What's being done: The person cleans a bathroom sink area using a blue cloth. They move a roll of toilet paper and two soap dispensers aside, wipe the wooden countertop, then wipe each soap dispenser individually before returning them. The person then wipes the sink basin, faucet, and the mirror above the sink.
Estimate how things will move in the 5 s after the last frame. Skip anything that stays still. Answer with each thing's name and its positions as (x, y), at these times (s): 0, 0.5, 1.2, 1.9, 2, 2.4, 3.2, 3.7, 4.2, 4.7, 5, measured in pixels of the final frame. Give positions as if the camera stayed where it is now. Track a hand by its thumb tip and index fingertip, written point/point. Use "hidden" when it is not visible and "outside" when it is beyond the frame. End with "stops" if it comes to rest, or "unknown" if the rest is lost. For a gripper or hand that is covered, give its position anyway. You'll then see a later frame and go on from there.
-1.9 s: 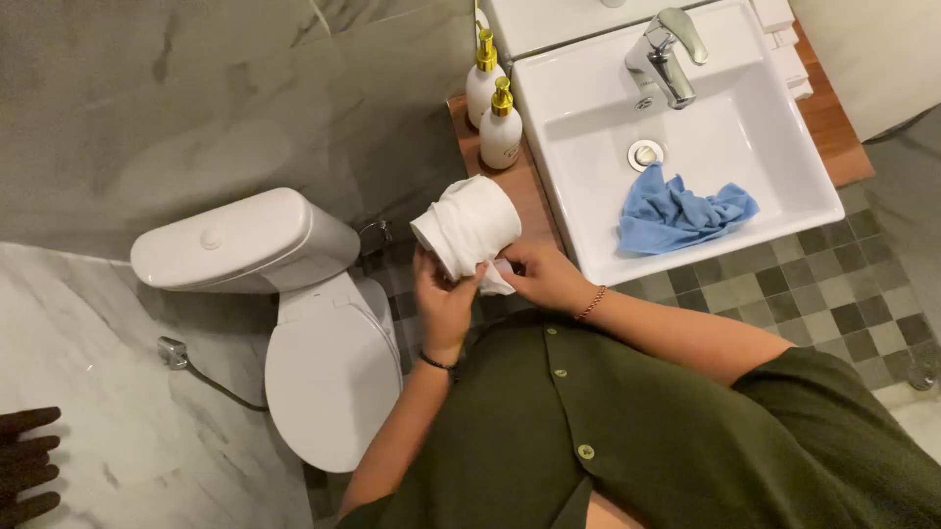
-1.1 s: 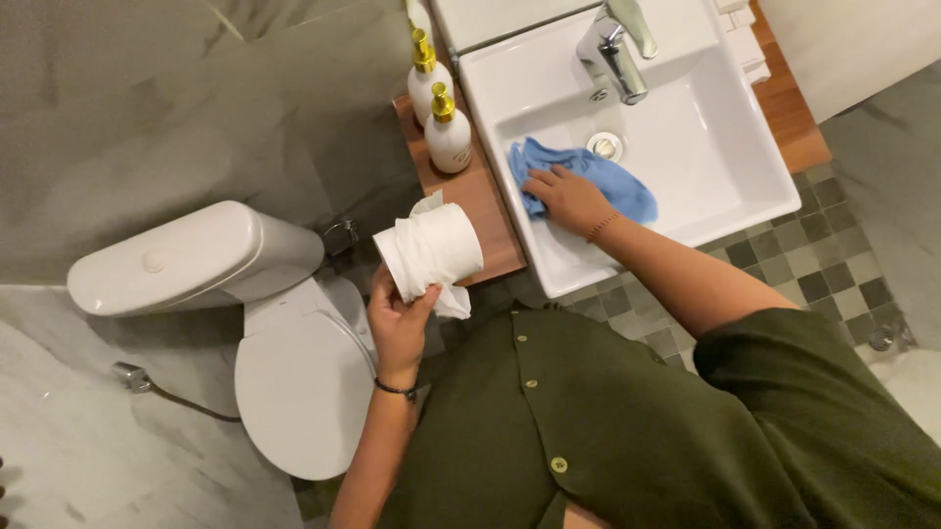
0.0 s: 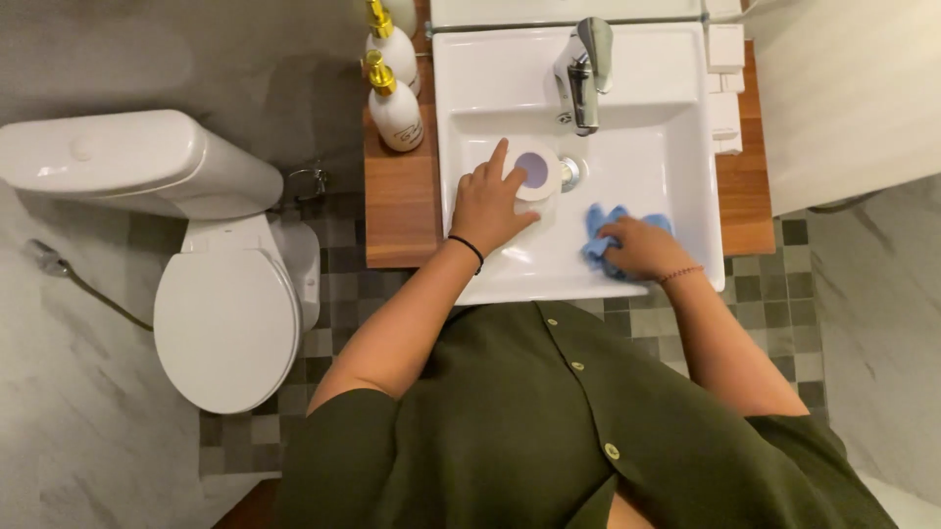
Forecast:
blue cloth: (617, 240) (569, 261) (585, 269) (623, 252) (636, 251) (634, 255) (628, 232) (624, 234) (621, 241) stops
white soap dispenser with gold pump: (394, 110) (392, 111) (348, 153) (515, 230) (517, 228) (521, 226) (527, 218) stops
white shampoo dispenser with gold pump: (390, 53) (390, 53) (390, 53) (390, 53) (390, 53) (390, 53) (392, 50) (372, 95) (463, 153) (478, 190) (494, 210)
left hand: (532, 218)/(521, 179) (423, 130)/(336, 96) (384, 150)/(341, 136) (524, 270)/(511, 210) (525, 268)/(514, 205) (525, 261)/(515, 200) (429, 70)/(359, 41) (372, 83)/(364, 84) (497, 182)/(454, 132) (503, 214)/(467, 165) (513, 236)/(487, 191)
right hand: (609, 250)/(598, 242) (561, 271)/(549, 259) (590, 263)/(571, 261) (632, 245)/(615, 227) (645, 247)/(629, 226) (629, 271)/(619, 248) (618, 263)/(610, 245) stops

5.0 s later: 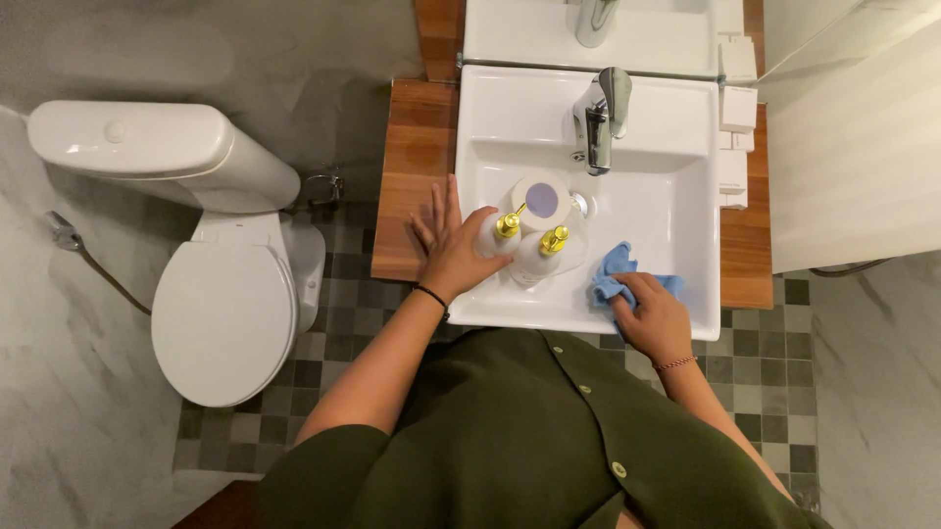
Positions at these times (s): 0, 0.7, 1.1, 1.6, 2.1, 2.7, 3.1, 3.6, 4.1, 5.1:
blue cloth: (623, 281) (629, 300) (437, 273) (400, 152) (417, 103) (426, 119) (427, 118) (428, 138) (414, 154) (426, 159)
left hand: (515, 261)/(495, 215) (497, 261)/(480, 197) (362, 259)/(376, 185) (376, 269)/(376, 203) (375, 266)/(379, 202) (371, 263)/(377, 200) (371, 265)/(378, 201) (376, 262)/(380, 200) (368, 233)/(362, 170) (440, 192)/(449, 170)
right hand: (616, 297)/(611, 281) (636, 303)/(629, 285) (444, 309)/(444, 261) (389, 209)/(380, 166) (387, 124)/(407, 90) (395, 145)/(417, 115) (396, 141)/(422, 113) (398, 167)/(428, 139) (389, 183)/(417, 151) (430, 296)/(428, 264)

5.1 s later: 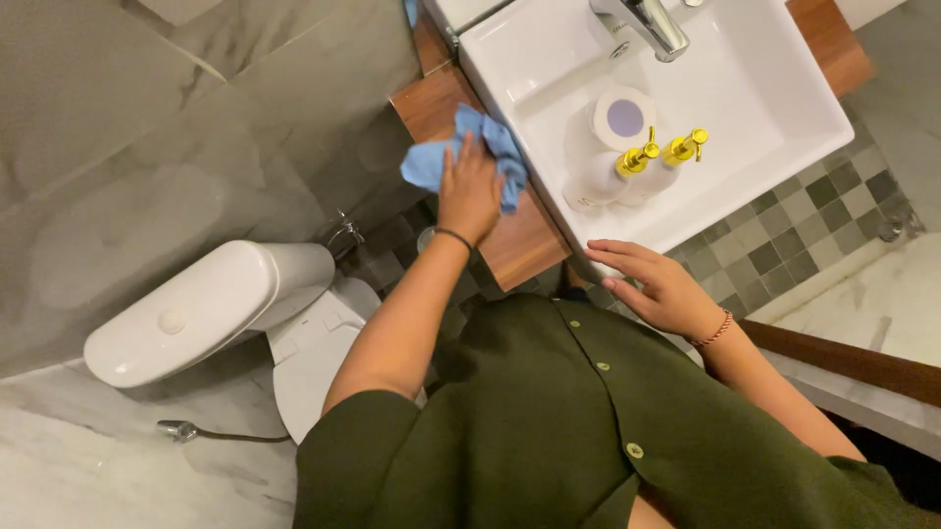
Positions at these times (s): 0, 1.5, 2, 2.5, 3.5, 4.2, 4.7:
blue cloth: (468, 156) (442, 127) (468, 171) (514, 255) (698, 122) (717, 210) (723, 188)
white shampoo dispenser with gold pump: (609, 176) (609, 176) (609, 176) (609, 176) (615, 181) (605, 154) (675, 166)
left hand: (503, 177)/(495, 152) (448, 275)/(430, 237) (449, 279)/(429, 243) (436, 273)/(413, 242) (640, 195)/(597, 153) (593, 181)/(598, 148) (701, 193)/(637, 138)
right hand: (608, 280)/(586, 253) (408, 188)/(410, 132) (443, 241)/(435, 178) (508, 291)/(492, 277) (726, 163)/(701, 140) (786, 259)/(731, 244) (703, 251)/(730, 183)

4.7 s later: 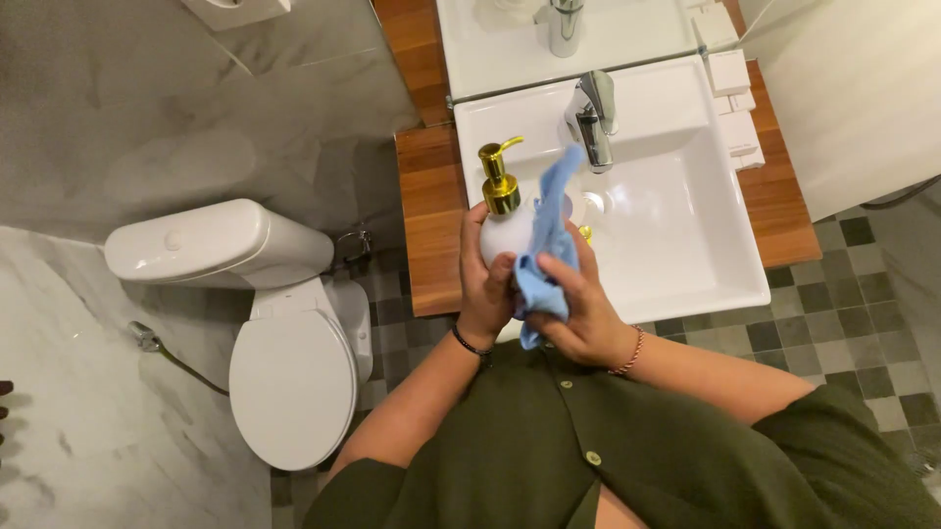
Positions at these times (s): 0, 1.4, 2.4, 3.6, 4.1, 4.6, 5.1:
blue cloth: (545, 262) (555, 264) (547, 276) (516, 251) (507, 288) (492, 329) (512, 357)
white shampoo dispenser with gold pump: (507, 228) (511, 238) (479, 234) (484, 251) (460, 239) (414, 288) (435, 308)
left hand: (514, 253)/(502, 202) (505, 266)/(497, 211) (431, 218)/(499, 204) (499, 264)/(483, 235) (424, 260)/(442, 226) (368, 260)/(446, 262) (377, 282)/(453, 264)
right hand: (527, 313)/(539, 254) (527, 340)/(530, 283) (536, 316)/(518, 287) (527, 273)/(511, 205) (495, 327)/(510, 258) (519, 267)/(459, 266) (522, 312)/(487, 310)

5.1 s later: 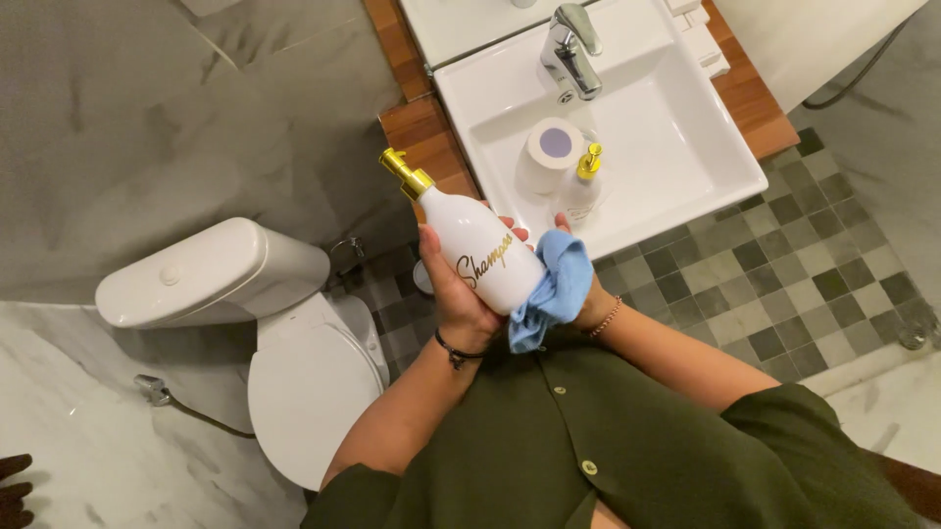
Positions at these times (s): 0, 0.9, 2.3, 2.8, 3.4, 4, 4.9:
blue cloth: (556, 287) (728, 195) (537, 187) (533, 181) (518, 178) (525, 188) (529, 202)
white shampoo dispenser with gold pump: (478, 248) (662, 240) (483, 159) (487, 158) (474, 162) (476, 174) (465, 150)
left hand: (421, 231)/(485, 204) (673, 212)/(667, 173) (437, 166)/(451, 103) (437, 148)/(484, 135) (423, 133)/(470, 137) (426, 152)/(459, 141) (427, 159)/(492, 131)
right hand: (555, 242)/(520, 249) (727, 193)/(652, 188) (518, 211)/(533, 137) (518, 217)/(526, 145) (498, 222)/(505, 134) (508, 225)/(529, 149) (526, 205)/(500, 197)

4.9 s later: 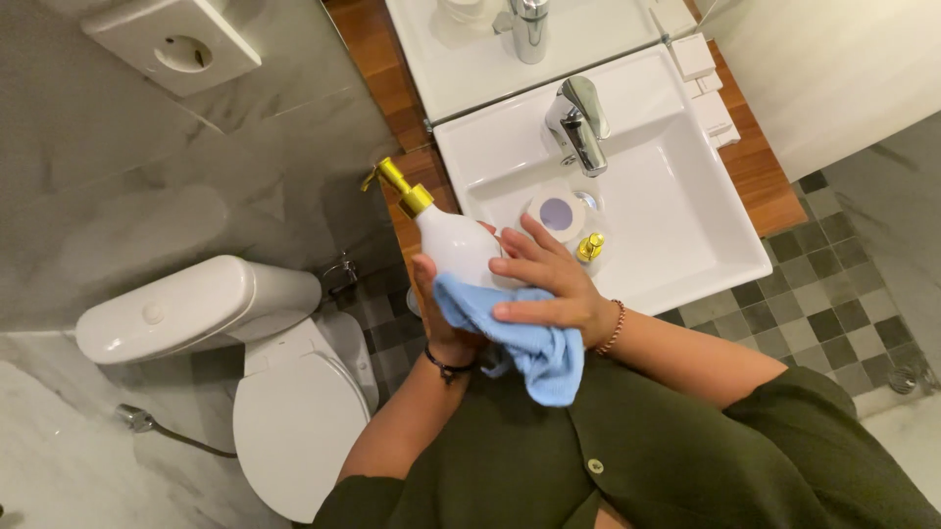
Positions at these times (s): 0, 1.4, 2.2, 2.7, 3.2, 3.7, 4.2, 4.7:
blue cloth: (522, 329) (554, 268) (551, 273) (472, 300) (498, 331) (493, 292) (524, 264) (487, 290)
white shampoo dispenser with gold pump: (459, 247) (518, 297) (507, 299) (427, 251) (433, 283) (425, 280) (445, 255) (444, 272)
left hand: (419, 258)/(488, 225) (537, 341)/(542, 244) (520, 338)/(527, 267) (412, 273)/(453, 239) (390, 345)/(420, 245) (392, 311)/(419, 240) (401, 283)/(403, 226) (450, 274)/(441, 243)
right hand: (519, 332)/(493, 322) (514, 274)/(520, 230) (520, 287)/(521, 270) (480, 328)/(481, 253) (487, 275)/(488, 272) (497, 291)/(482, 298) (493, 282)/(503, 261) (454, 315)/(458, 236)

